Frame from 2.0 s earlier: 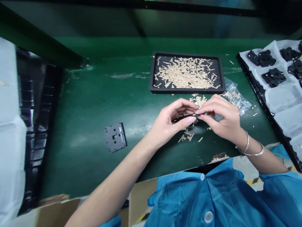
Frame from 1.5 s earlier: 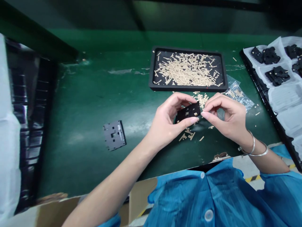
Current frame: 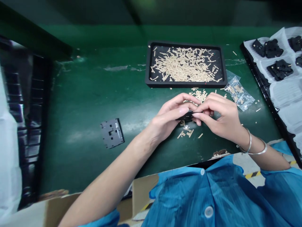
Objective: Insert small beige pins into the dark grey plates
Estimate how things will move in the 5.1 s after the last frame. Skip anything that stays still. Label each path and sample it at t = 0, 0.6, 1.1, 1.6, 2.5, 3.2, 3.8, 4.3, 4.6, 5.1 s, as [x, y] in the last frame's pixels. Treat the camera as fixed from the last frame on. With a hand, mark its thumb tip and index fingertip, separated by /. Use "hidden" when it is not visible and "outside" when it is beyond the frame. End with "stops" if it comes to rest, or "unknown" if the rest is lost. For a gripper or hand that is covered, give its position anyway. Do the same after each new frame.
dark grey plate: [188, 116] [179, 121] [197, 62] [254, 22] stops
left hand: [193, 109]/[200, 104] [191, 103]/[197, 111] [163, 85]/[167, 79] [152, 77]/[162, 78] [199, 111]/[196, 104] [194, 106]/[193, 107] [195, 106]/[192, 107] [196, 107]/[194, 107] [199, 106]/[191, 110] [198, 112]/[192, 118]
right hand: [193, 111]/[199, 120] [189, 118]/[195, 126] [215, 65]/[210, 62] [210, 79]/[208, 78] [193, 107]/[197, 108] [192, 109]/[192, 108] [193, 108]/[195, 110] [196, 106]/[198, 110] [194, 107]/[196, 112] [197, 106]/[202, 109]

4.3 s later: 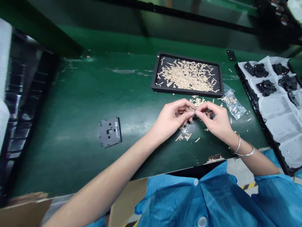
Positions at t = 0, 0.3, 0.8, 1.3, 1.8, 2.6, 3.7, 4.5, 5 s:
left hand: [196, 113]/[195, 113] [200, 112]/[192, 115] [198, 117]/[192, 122] [194, 138]/[199, 135] [200, 117]/[197, 112] [199, 117]/[198, 121] [196, 112]/[195, 116] [199, 112]/[196, 117] [193, 115]/[194, 121]
right hand: [196, 111]/[197, 116] [194, 113]/[196, 117] [197, 112]/[201, 115] [200, 108]/[204, 111] [196, 112]/[200, 116] [196, 111]/[199, 112] [207, 104]/[203, 107] [198, 109]/[198, 112] [196, 113]/[195, 116]

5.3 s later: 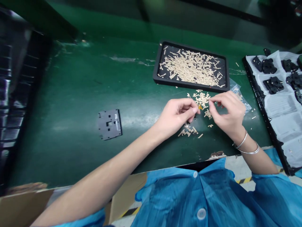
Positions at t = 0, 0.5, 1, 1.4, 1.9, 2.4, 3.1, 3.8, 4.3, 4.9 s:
dark grey plate: [110, 124] [110, 124] [110, 124] [110, 124] [109, 122] [107, 120] [192, 108] [190, 103] [188, 103] [185, 104]
small dark insert with beige backing: [200, 108] [200, 111] [201, 111] [204, 115] [208, 105] [209, 104] [205, 106] [204, 108] [200, 111] [199, 111]
left hand: [200, 110]/[199, 116] [204, 111]/[195, 118] [206, 111]/[196, 118] [211, 121]/[197, 118] [148, 103]/[130, 105] [116, 119]/[99, 124] [199, 104]/[191, 105] [197, 101]/[184, 101] [195, 98]/[180, 100] [195, 97]/[181, 100]
right hand: [211, 101]/[207, 105] [203, 112]/[204, 116] [202, 112]/[204, 116] [201, 118]/[205, 118] [208, 106]/[209, 107] [207, 105]/[209, 107] [202, 110]/[207, 110] [205, 108]/[208, 112] [201, 113]/[205, 117] [200, 113]/[203, 118]

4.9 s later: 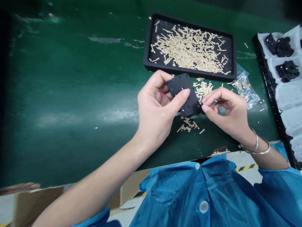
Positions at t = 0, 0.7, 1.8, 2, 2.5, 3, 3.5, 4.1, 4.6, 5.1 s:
dark grey plate: [183, 95] [181, 96] [179, 97] [179, 97] [179, 98] [179, 97] [180, 96] [185, 94] [189, 94] [192, 94]
left hand: [196, 86]/[178, 90] [196, 92]/[177, 91] stops
right hand: [202, 106]/[206, 112] [203, 107]/[207, 108] [198, 107]/[203, 108] [198, 106]/[203, 108] [198, 105]/[203, 107] [197, 105]/[204, 106] [200, 104]/[205, 105] [196, 104]/[202, 103] [199, 100]/[206, 103] [197, 104]/[204, 105]

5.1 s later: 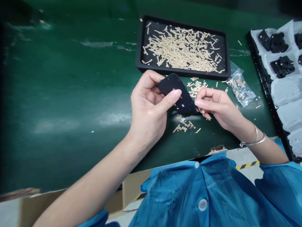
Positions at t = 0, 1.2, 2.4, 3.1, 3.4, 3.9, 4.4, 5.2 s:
dark grey plate: [178, 95] [191, 103] [195, 104] [194, 104] [190, 107] [187, 109] [187, 113] [188, 113]
left hand: [185, 90]/[165, 89] [203, 110]/[204, 100] [204, 109]/[211, 98] [203, 111]/[206, 87] [193, 96]/[203, 77] [193, 91]/[210, 89] [194, 99]/[205, 102] [198, 99]/[206, 89]
right hand: [189, 104]/[197, 105] [201, 103]/[200, 103] [200, 102]/[207, 110] [199, 100]/[204, 103] [196, 102]/[195, 101] [197, 103]/[199, 109] [198, 108]/[200, 121] [194, 102]/[195, 104]

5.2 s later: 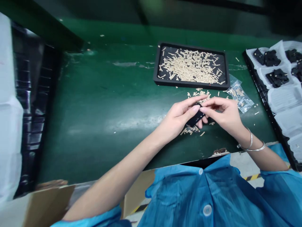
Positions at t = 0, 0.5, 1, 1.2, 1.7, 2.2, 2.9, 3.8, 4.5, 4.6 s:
dark grey plate: [195, 116] [211, 29] stops
left hand: [203, 106]/[209, 97] [175, 82]/[172, 69] [174, 83]/[174, 76] [178, 85]/[179, 80] [199, 103]/[193, 113] [203, 105]/[199, 111] [201, 106]/[199, 112] [199, 105]/[194, 118] [200, 101]/[199, 112] [200, 102]/[200, 112]
right hand: [199, 108]/[200, 110] [223, 43]/[226, 37] [188, 116]/[187, 118] [191, 116]/[191, 119] [195, 108]/[198, 108] [199, 103]/[201, 104] [201, 103]/[198, 107] [201, 105]/[198, 108] [202, 103]/[199, 105] [203, 102]/[199, 106]

